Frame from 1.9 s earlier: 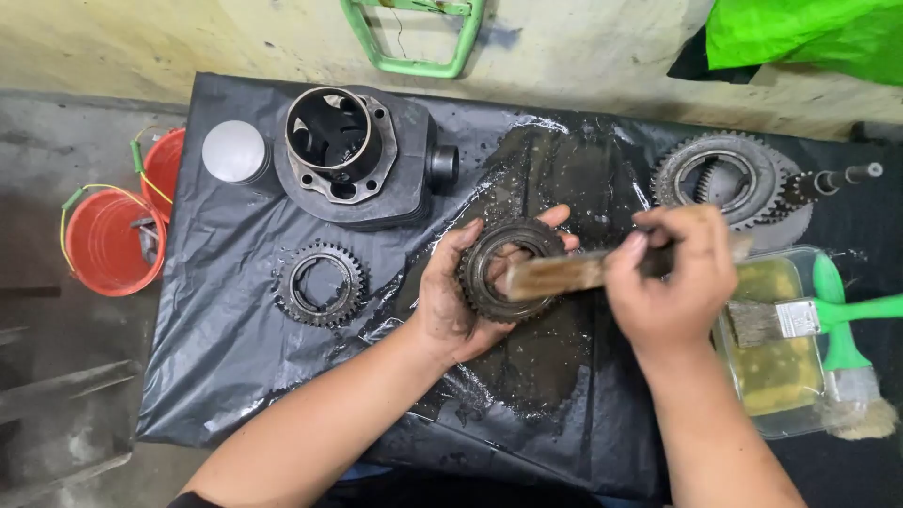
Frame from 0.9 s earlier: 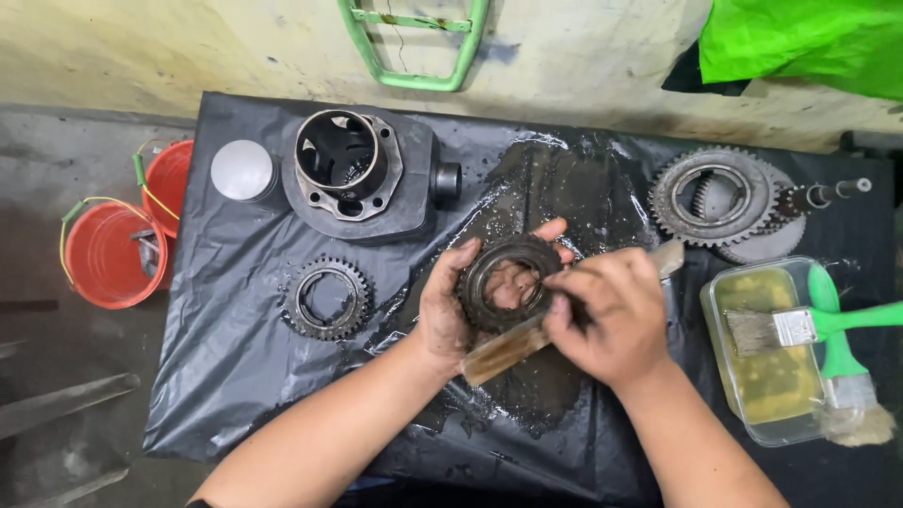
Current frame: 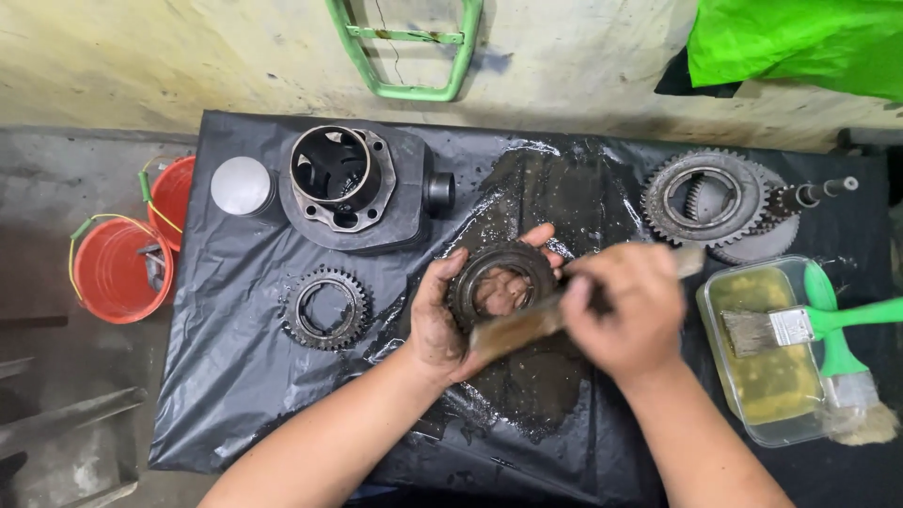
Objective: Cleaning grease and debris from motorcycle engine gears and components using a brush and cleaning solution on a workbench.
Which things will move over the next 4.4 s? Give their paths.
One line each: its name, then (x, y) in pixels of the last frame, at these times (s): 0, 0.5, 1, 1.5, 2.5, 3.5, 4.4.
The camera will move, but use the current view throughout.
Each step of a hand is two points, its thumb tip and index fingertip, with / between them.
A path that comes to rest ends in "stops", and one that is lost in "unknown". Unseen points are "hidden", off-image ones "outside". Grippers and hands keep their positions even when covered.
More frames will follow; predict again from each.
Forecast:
wooden wire brush: (581, 302) (616, 280) (618, 278) (591, 300) (569, 312) (639, 280) (642, 282)
left hand: (462, 258)/(547, 233) (464, 266)/(543, 234) (467, 254)/(549, 231) (472, 261)/(553, 238) (457, 254)/(545, 229) (463, 254)/(539, 229) (450, 254)/(528, 230)
right hand: (580, 280)/(574, 270) (634, 249)/(629, 242) (637, 247)/(638, 242) (593, 271)/(588, 269) (557, 289)/(550, 278) (650, 249)/(645, 237) (651, 250)/(648, 233)

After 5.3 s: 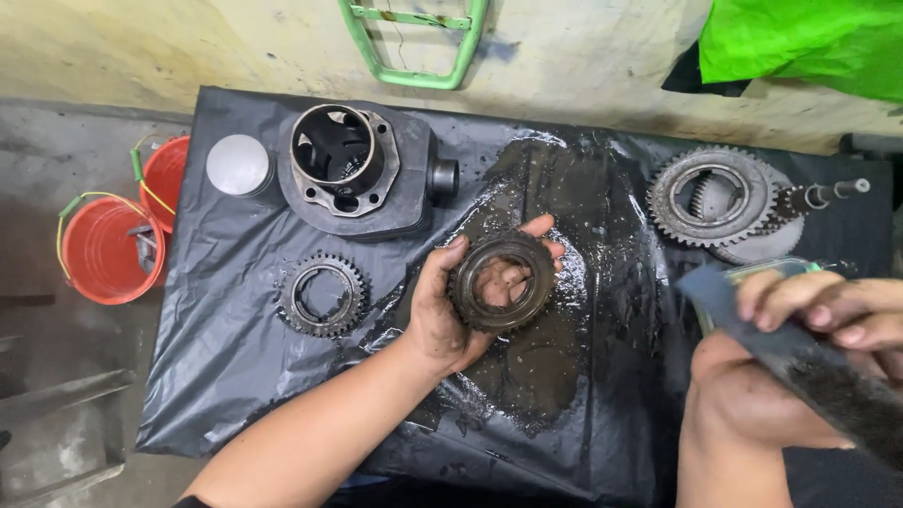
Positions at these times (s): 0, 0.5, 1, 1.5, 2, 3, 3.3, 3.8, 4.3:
dark greasy ring gear: (501, 279) (495, 277) (491, 270) (512, 289) (512, 296) (498, 284) (523, 300) (514, 296) (484, 282)
wooden wire brush: (804, 367) (626, 266) (581, 260) (571, 279) (569, 286) (567, 295) (578, 280) (594, 268) (558, 325)
left hand: (462, 241)/(544, 227) (454, 237)/(536, 220) (449, 231)/(526, 216) (484, 251)/(526, 253) (484, 259)/(513, 263) (453, 246)/(512, 254) (500, 268)/(542, 258) (473, 262)/(548, 257) (428, 246)/(534, 223)
right hand: (868, 365)/(840, 345) (651, 253)/(614, 247) (578, 278)/(593, 230) (555, 291)/(597, 245) (552, 308)/(600, 261) (552, 315)/(590, 269) (557, 305)/(615, 272) (580, 291)/(623, 249) (531, 332)/(527, 298)

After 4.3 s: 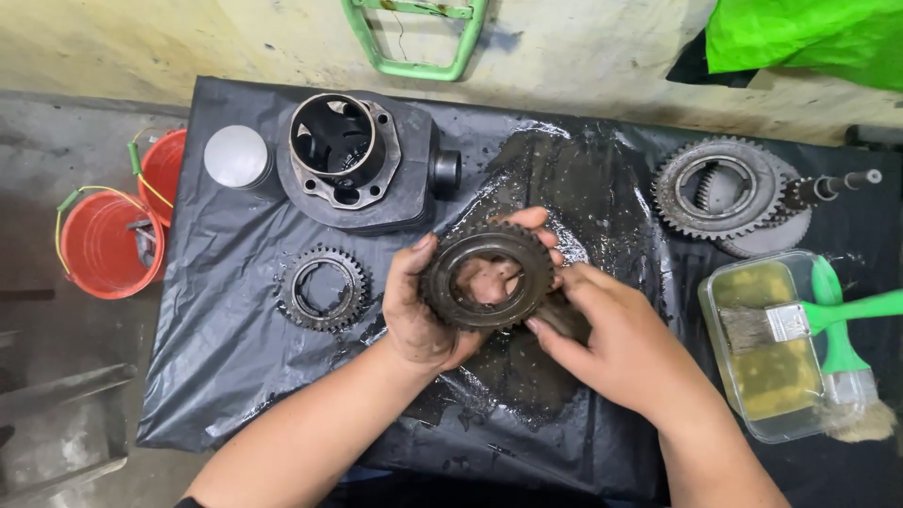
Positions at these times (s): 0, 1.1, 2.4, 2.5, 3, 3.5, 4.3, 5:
dark greasy ring gear: (487, 275) (485, 259) (527, 300) (510, 281) (512, 286) (522, 298) (520, 291) (521, 288)
wooden wire brush: (562, 319) (567, 283) (573, 274) (586, 270) (606, 250) (595, 256) (596, 245) (532, 288)
left hand: (430, 239)/(538, 215) (436, 219)/(497, 210) (503, 256)/(542, 254) (475, 233)/(521, 239) (470, 241)/(544, 231) (479, 252)/(548, 252) (492, 250)/(545, 244) (480, 309)/(510, 251)
right hand: (534, 326)/(530, 292) (550, 299)/(577, 249) (551, 285)/(574, 237) (565, 281)/(581, 231) (588, 266)/(591, 223) (581, 272)/(578, 236) (582, 261)/(588, 218) (530, 299)/(527, 264)

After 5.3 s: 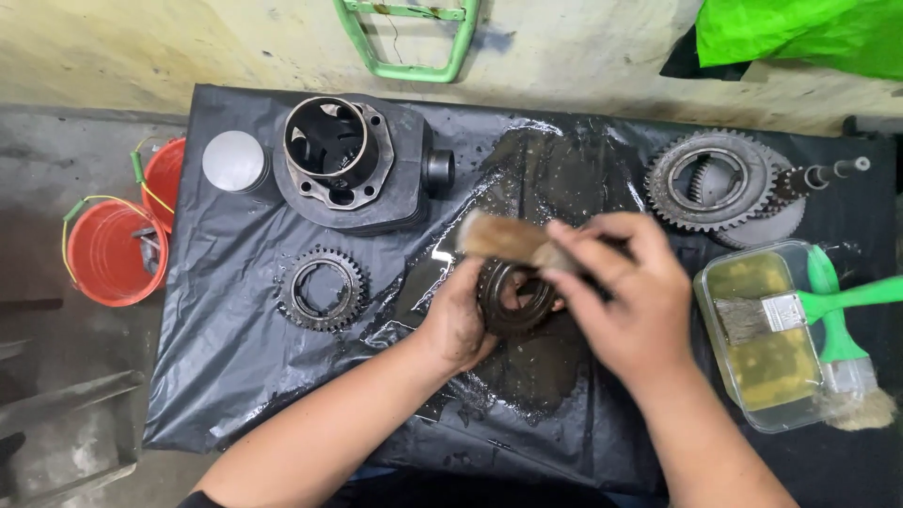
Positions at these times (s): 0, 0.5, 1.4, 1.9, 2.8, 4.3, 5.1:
dark greasy ring gear: (518, 289) (520, 282) (521, 273) (518, 279) (518, 277) (512, 280) (504, 276)
wooden wire brush: (567, 255) (520, 279) (504, 298) (516, 281) (510, 291) (540, 256) (552, 246)
left hand: (493, 256)/(536, 248) (476, 248)/(522, 249) (477, 239)/(558, 226) (456, 294)/(521, 253) (451, 285)/(494, 248) (479, 241)/(528, 216) (454, 250)/(520, 234)
right hand: (549, 269)/(559, 225) (514, 301)/(516, 257) (493, 322)/(507, 275) (503, 313)/(523, 264) (499, 326)/(514, 275) (541, 282)/(538, 242) (549, 273)/(554, 224)

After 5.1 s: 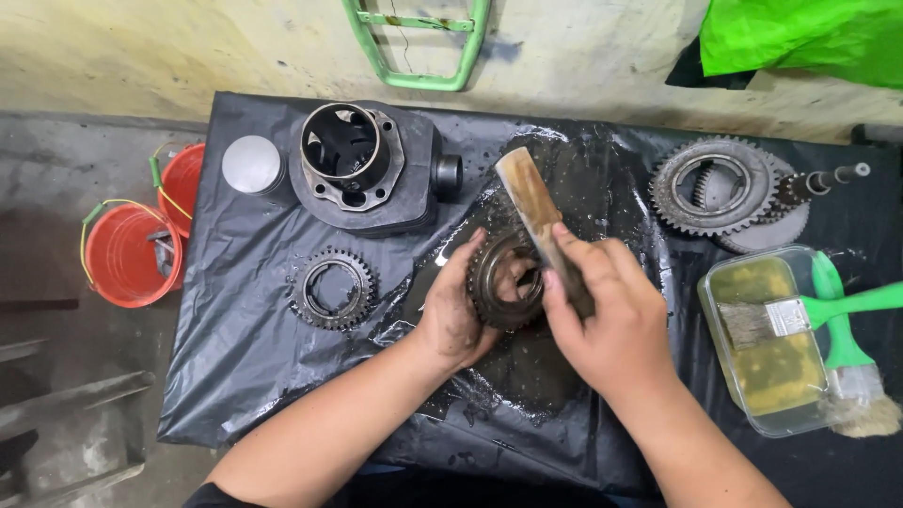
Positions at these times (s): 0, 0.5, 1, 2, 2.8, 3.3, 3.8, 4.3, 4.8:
dark greasy ring gear: (509, 279) (512, 276) (513, 275) (507, 274) (509, 272) (503, 274) (499, 270) (483, 249) (480, 249)
wooden wire brush: (556, 250) (531, 269) (516, 286) (524, 272) (517, 288) (552, 253) (553, 254) (510, 313) (517, 316)
left hand: (461, 253)/(525, 239) (478, 235)/(545, 215) (438, 289)/(535, 226) (445, 284)/(528, 234) (481, 208)/(511, 235) (478, 230)/(529, 220) (476, 223)/(532, 211) (439, 211)/(520, 185) (438, 210)/(512, 181)
right hand: (553, 276)/(558, 229) (533, 303)/(531, 266) (520, 324)/(513, 286) (530, 311)/(526, 264) (520, 325)/(517, 289) (551, 282)/(549, 245) (550, 290)/(556, 242) (516, 350)/(504, 302) (525, 350)/(507, 304)

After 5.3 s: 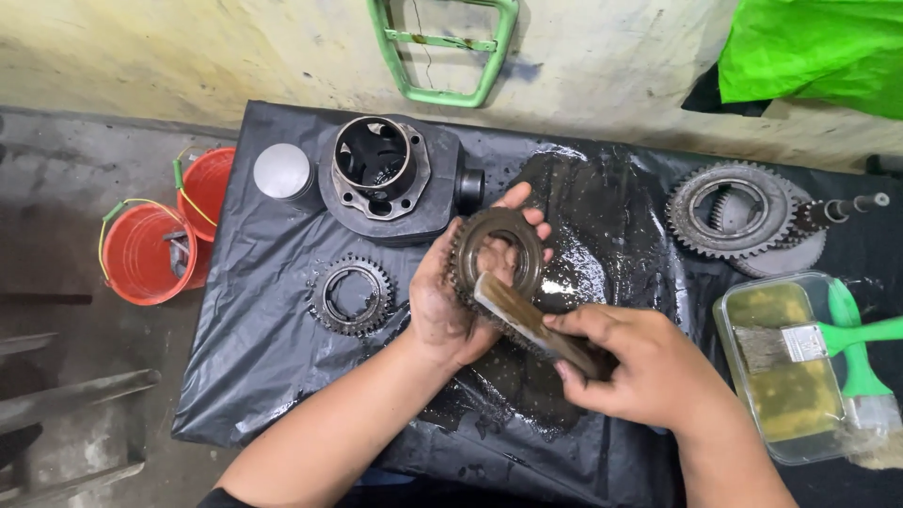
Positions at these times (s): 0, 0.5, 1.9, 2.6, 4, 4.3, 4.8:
dark greasy ring gear: (497, 260) (496, 264) (497, 264) (503, 271) (497, 267) (510, 275) (511, 275)
wooden wire brush: (560, 337) (555, 334) (542, 329) stops
left hand: (463, 219)/(525, 191) (464, 225)/(520, 193) (463, 226)/(518, 190) (471, 230)/(528, 196) (463, 226)/(525, 190) (475, 238)/(538, 202) (478, 236)/(539, 202)
right hand: (559, 368)/(559, 329) (549, 364)/(548, 320) (537, 372)/(535, 313) (535, 376)/(539, 316) (532, 374)/(536, 320) (532, 367)/(537, 314) (531, 367)/(541, 316)

